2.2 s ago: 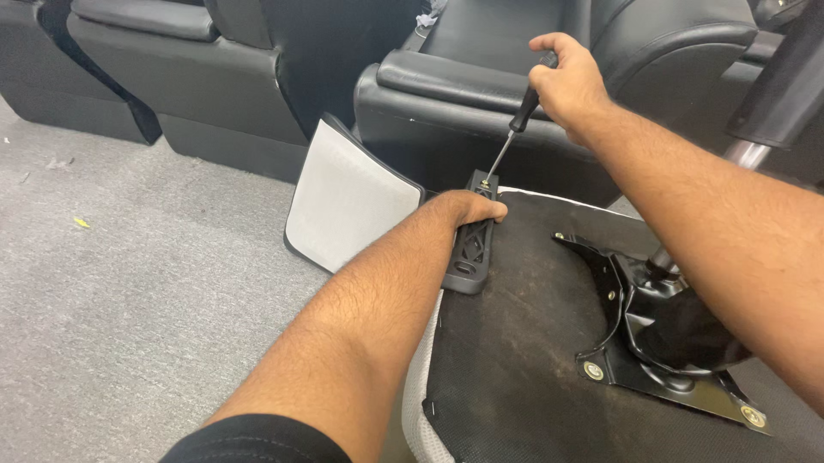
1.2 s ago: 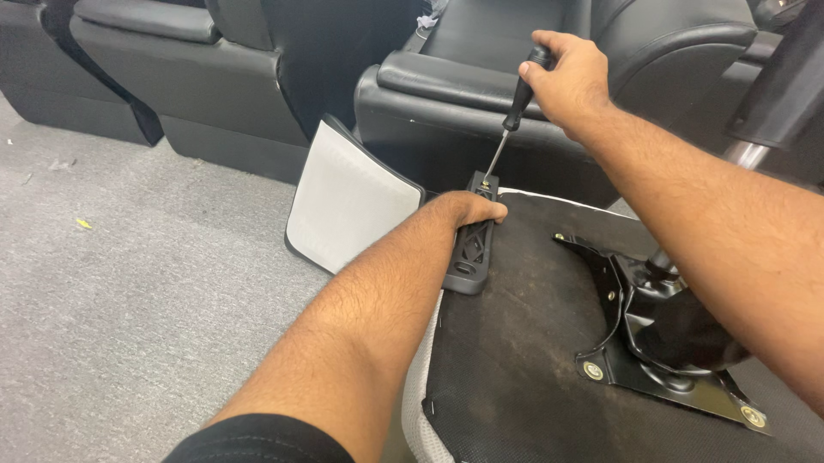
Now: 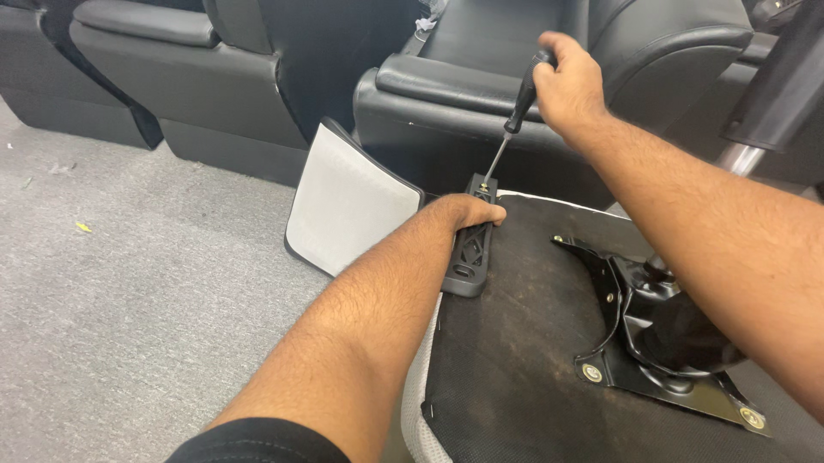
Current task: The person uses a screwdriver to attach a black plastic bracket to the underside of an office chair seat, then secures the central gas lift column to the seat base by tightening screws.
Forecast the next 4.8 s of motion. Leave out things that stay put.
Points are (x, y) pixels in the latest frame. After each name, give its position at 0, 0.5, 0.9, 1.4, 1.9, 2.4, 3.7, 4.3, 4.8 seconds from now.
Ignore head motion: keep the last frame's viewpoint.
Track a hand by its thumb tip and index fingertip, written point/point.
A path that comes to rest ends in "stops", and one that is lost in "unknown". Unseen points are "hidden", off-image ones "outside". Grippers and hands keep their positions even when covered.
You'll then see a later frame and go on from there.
black-handled screwdriver: (514, 123) (518, 123) (511, 122) (511, 124) (511, 123) (513, 124) (571, 150) (567, 148) (542, 136)
left hand: (498, 223)/(491, 225) (497, 222)/(489, 224) (497, 222)/(487, 223) (497, 224)/(490, 226) (498, 222)/(490, 224) (499, 222)/(491, 226) (491, 174)/(486, 172) (492, 183)/(482, 180) (484, 183)/(481, 187)
right hand: (540, 65)/(546, 33) (545, 71)/(548, 45) (523, 66)/(532, 36) (521, 69)/(532, 35) (524, 70)/(538, 33) (523, 74)/(534, 45) (542, 79)/(546, 76) (542, 79)/(546, 76) (552, 87)/(563, 54)

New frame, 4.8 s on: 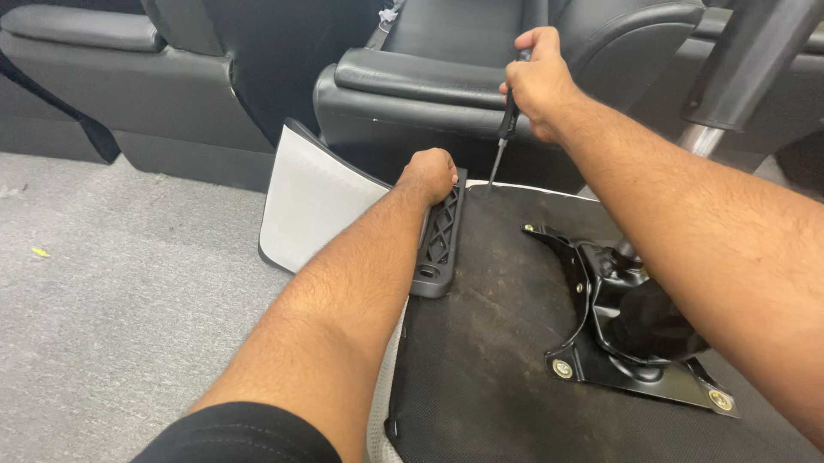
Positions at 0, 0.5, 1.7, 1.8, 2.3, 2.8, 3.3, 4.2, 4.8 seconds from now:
black-handled screwdriver: (507, 126) (480, 114) (475, 112) (475, 112) (478, 111) (485, 114) (488, 112) (475, 110) (479, 111)
right hand: (512, 76)/(521, 41) (485, 72)/(497, 29) (491, 74)/(496, 25) (491, 74)/(495, 25) (496, 74)/(500, 22) (482, 64)/(497, 43) (498, 69)/(532, 46) (477, 71)/(504, 39) (480, 67)/(511, 39)

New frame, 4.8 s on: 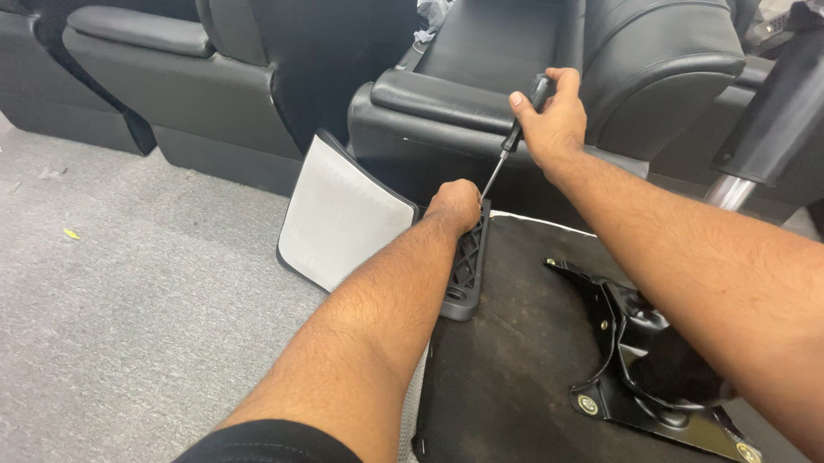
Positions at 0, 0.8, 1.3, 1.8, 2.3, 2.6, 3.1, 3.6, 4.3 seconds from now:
black-handled screwdriver: (511, 140) (507, 142) (512, 149) (534, 143) (532, 139) (524, 141) (514, 141) (512, 140) (505, 138)
right hand: (517, 98)/(550, 72) (507, 98)/(536, 72) (525, 101)/(543, 76) (555, 98)/(579, 81) (548, 93)/(571, 70) (537, 94)/(561, 71) (526, 94)/(550, 69) (523, 93)/(542, 70) (523, 97)/(539, 64)

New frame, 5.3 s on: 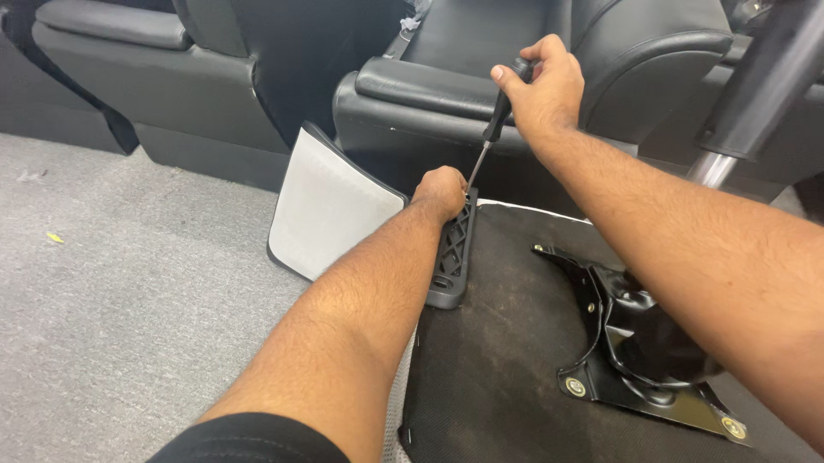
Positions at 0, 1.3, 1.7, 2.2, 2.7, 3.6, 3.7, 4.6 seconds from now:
black-handled screwdriver: (493, 130) (495, 132) (492, 129) (494, 131) (498, 132) (501, 132) (498, 130) (515, 125)
right hand: (501, 74)/(528, 59) (507, 76)/(521, 64) (509, 78)/(516, 61) (511, 82)/(517, 59) (523, 81)/(525, 60) (527, 76)/(549, 46) (519, 81)/(528, 58) (534, 75)/(550, 52)

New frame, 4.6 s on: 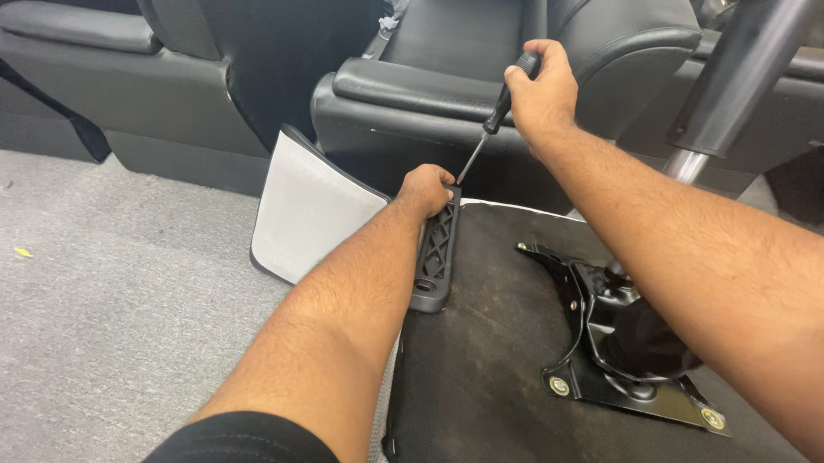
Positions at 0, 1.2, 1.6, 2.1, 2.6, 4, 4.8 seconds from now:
black-handled screwdriver: (493, 122) (494, 124) (517, 123) (502, 143) (500, 147) (482, 139) (512, 209)
black plastic armrest bracket: (436, 250) (436, 250) (439, 258) (440, 257) (439, 265) (422, 271) (423, 263)
office chair seat with gas lift column: (573, 346) (573, 346) (573, 346) (573, 346) (573, 346) (573, 346) (591, 355)
left hand: (453, 193)/(452, 181) (450, 192)/(449, 189) (455, 195)/(460, 193) (462, 200)/(460, 196) (459, 197)/(461, 196) (439, 192)/(429, 219) (423, 220)/(424, 215)
right hand: (510, 72)/(525, 49) (512, 70)/(528, 49) (537, 80)/(554, 59) (518, 100)/(532, 83) (519, 104)/(535, 87) (487, 68)/(503, 59) (560, 135)/(577, 101)

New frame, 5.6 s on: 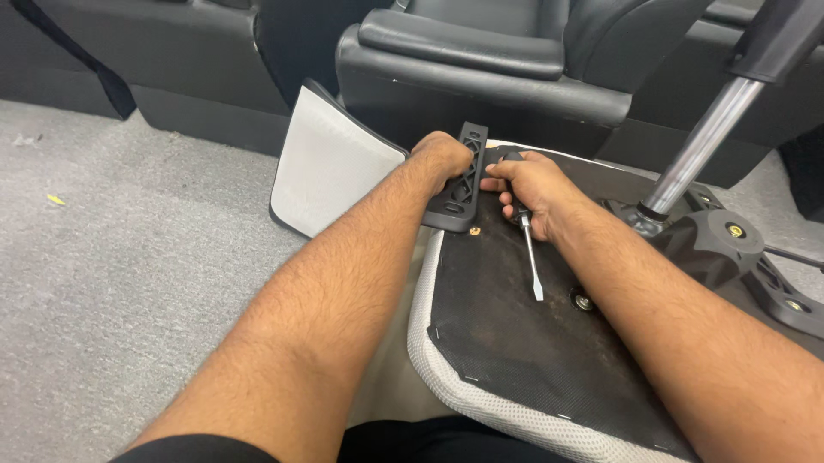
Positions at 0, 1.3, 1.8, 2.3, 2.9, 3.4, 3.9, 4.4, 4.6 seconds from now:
black-handled screwdriver: (523, 216) (508, 218) (506, 227) (502, 225) (515, 208) (563, 128) outside (752, 295) (723, 287)
black plastic armrest bracket: (462, 183) (329, 151) (317, 178) (333, 197) (334, 184) (334, 184) (334, 184) (334, 184) hidden
office chair seat with gas lift column: (612, 289) (595, 288) (610, 309) (608, 309) (622, 296) (620, 297) (614, 326) (602, 320) (574, 328)
left hand: (470, 159)/(452, 168) (366, 163)/(361, 185) (328, 186)/(330, 201) (345, 214)/(340, 221) (382, 173)/(384, 192) (521, 59)/(533, 75) (614, 229)/(600, 227) (598, 209)/(596, 213) (594, 135)/(591, 145)
right hand: (493, 168)/(493, 166) (478, 169)/(480, 162) (478, 178)/(480, 172) (474, 173)/(478, 167) (484, 153)/(488, 149) (531, 41)/(533, 46) outside (698, 271)/(713, 277) (675, 276)/(695, 277)

